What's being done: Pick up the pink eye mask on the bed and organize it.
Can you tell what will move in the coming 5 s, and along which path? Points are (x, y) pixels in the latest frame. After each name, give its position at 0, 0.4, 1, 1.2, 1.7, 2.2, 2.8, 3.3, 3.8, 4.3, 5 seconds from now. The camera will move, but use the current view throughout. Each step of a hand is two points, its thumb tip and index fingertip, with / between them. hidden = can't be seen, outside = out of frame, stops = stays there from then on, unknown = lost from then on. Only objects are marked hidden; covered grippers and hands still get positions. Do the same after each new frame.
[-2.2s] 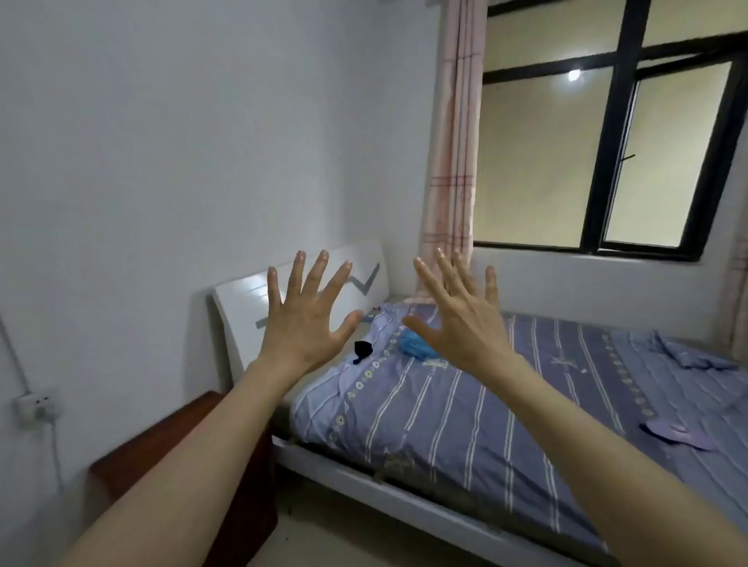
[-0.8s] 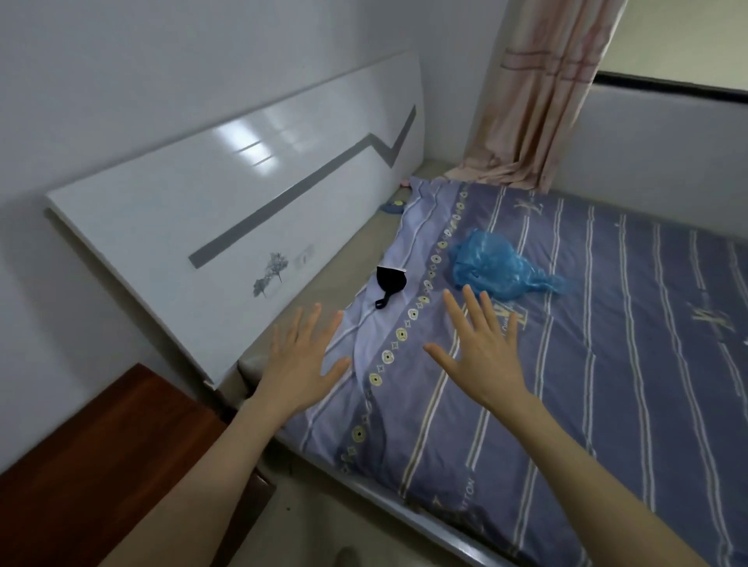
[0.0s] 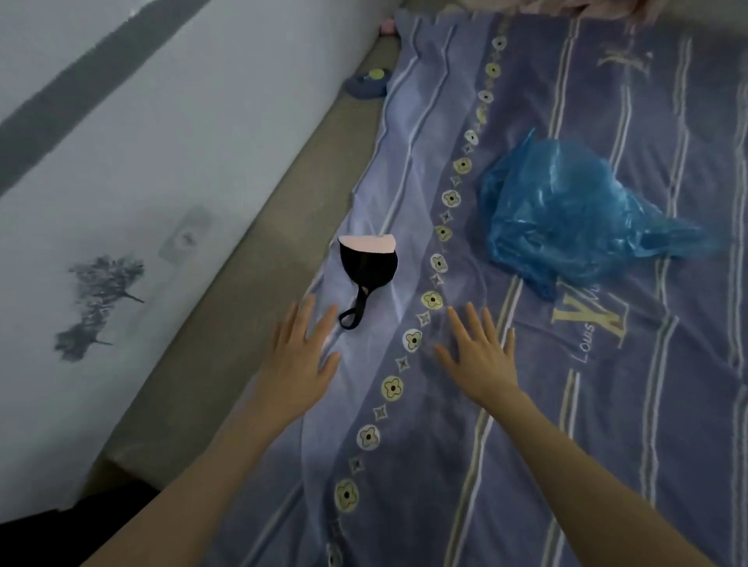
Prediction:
pink eye mask: (368, 260) (377, 258) (365, 310) (296, 374) hidden hidden hidden hidden hidden hidden outside
left hand: (340, 348)/(332, 300) (360, 256)/(370, 238) (322, 282)/(337, 268) (217, 336)/(245, 310) unknown
right hand: (436, 340)/(451, 302) (438, 328)/(453, 296) (392, 306)/(417, 260) (353, 330)/(358, 373) unknown

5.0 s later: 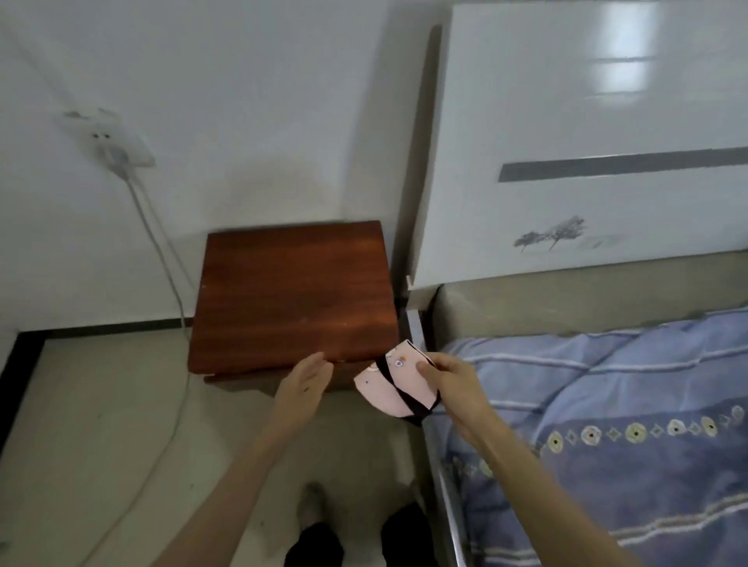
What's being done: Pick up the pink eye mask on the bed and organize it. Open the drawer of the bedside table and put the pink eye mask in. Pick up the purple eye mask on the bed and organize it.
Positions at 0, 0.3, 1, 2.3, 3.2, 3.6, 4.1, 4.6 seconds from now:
pink eye mask: (396, 381) (347, 411) (342, 427) (245, 382) (162, 508) hidden hidden hidden
wooden bedside table drawer: (302, 374) (302, 374) (301, 388) (305, 394) (317, 410) (317, 410) hidden hidden
left hand: (333, 365)/(330, 352) (254, 395)/(226, 371) (236, 406)/(210, 403) (235, 422)/(211, 416) (397, 391)/(427, 316) unknown
right hand: (419, 367)/(411, 362) (367, 396)/(386, 374) (373, 415)/(392, 385) (277, 380)/(279, 378) (511, 498)/(609, 424) unknown

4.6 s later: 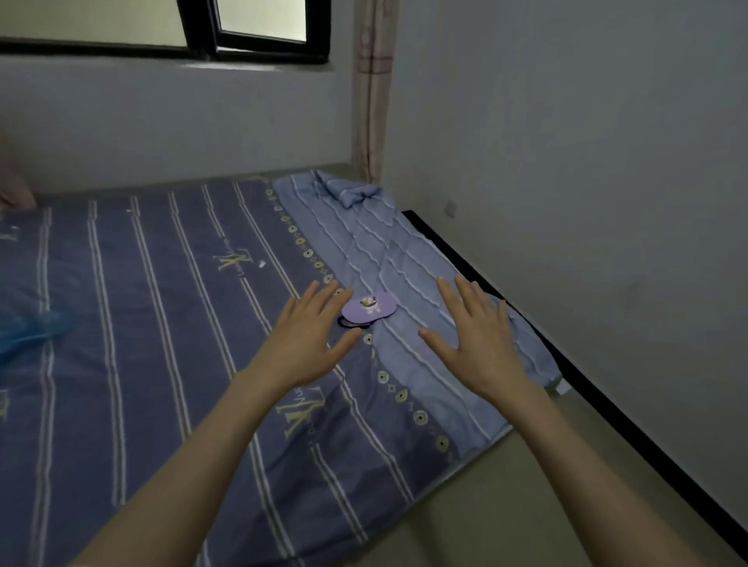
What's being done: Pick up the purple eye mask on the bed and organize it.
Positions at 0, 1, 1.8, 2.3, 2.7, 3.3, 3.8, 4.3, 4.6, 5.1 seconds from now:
purple eye mask: (368, 307) (368, 307) (383, 296) (409, 259) (423, 239) (411, 218) (402, 206) (390, 231) (355, 343) outside
left hand: (357, 328)/(348, 284) (379, 308)/(372, 294) (365, 297)/(365, 294) (387, 261)/(391, 263) (370, 237)/(381, 242) (382, 230)/(392, 228) (389, 212)/(383, 207) (313, 300)/(330, 293) outside/(317, 537) unknown
right hand: (421, 327)/(440, 274) (415, 297)/(414, 278) (401, 314)/(403, 300) (423, 250)/(419, 253) (438, 227)/(430, 216) (427, 212)/(415, 201) (415, 206)/(407, 197) (378, 243)/(380, 238) (349, 338)/(350, 338) outside

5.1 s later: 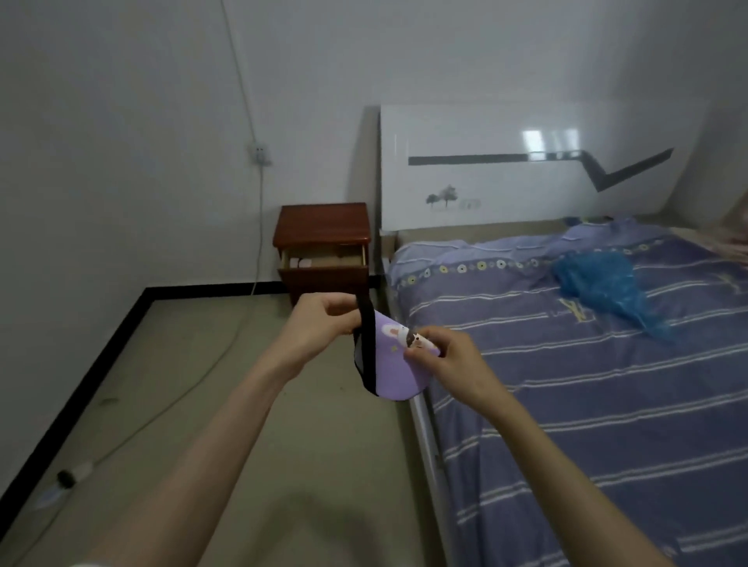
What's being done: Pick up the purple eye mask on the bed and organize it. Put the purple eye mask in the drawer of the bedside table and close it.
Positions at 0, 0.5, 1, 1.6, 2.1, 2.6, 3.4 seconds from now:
purple eye mask: (393, 357) (329, 265) (337, 210) (331, 237) (336, 261) (336, 261) hidden
wooden bedside table drawer: (324, 264) (324, 264) (324, 264) (324, 264) (324, 264) (322, 261) (324, 243)
left hand: (372, 308)/(380, 303) (332, 247)/(333, 243) (327, 210)/(330, 215) (293, 245)/(299, 254) (298, 262)/(305, 273) (296, 258)/(306, 268) (298, 236)/(304, 250)
right hand: (405, 351)/(405, 352) (336, 250)/(339, 247) (350, 215)/(349, 217) (339, 240)/(340, 245) (344, 264)/(345, 266) (352, 262)/(352, 272) (365, 238)/(355, 248)

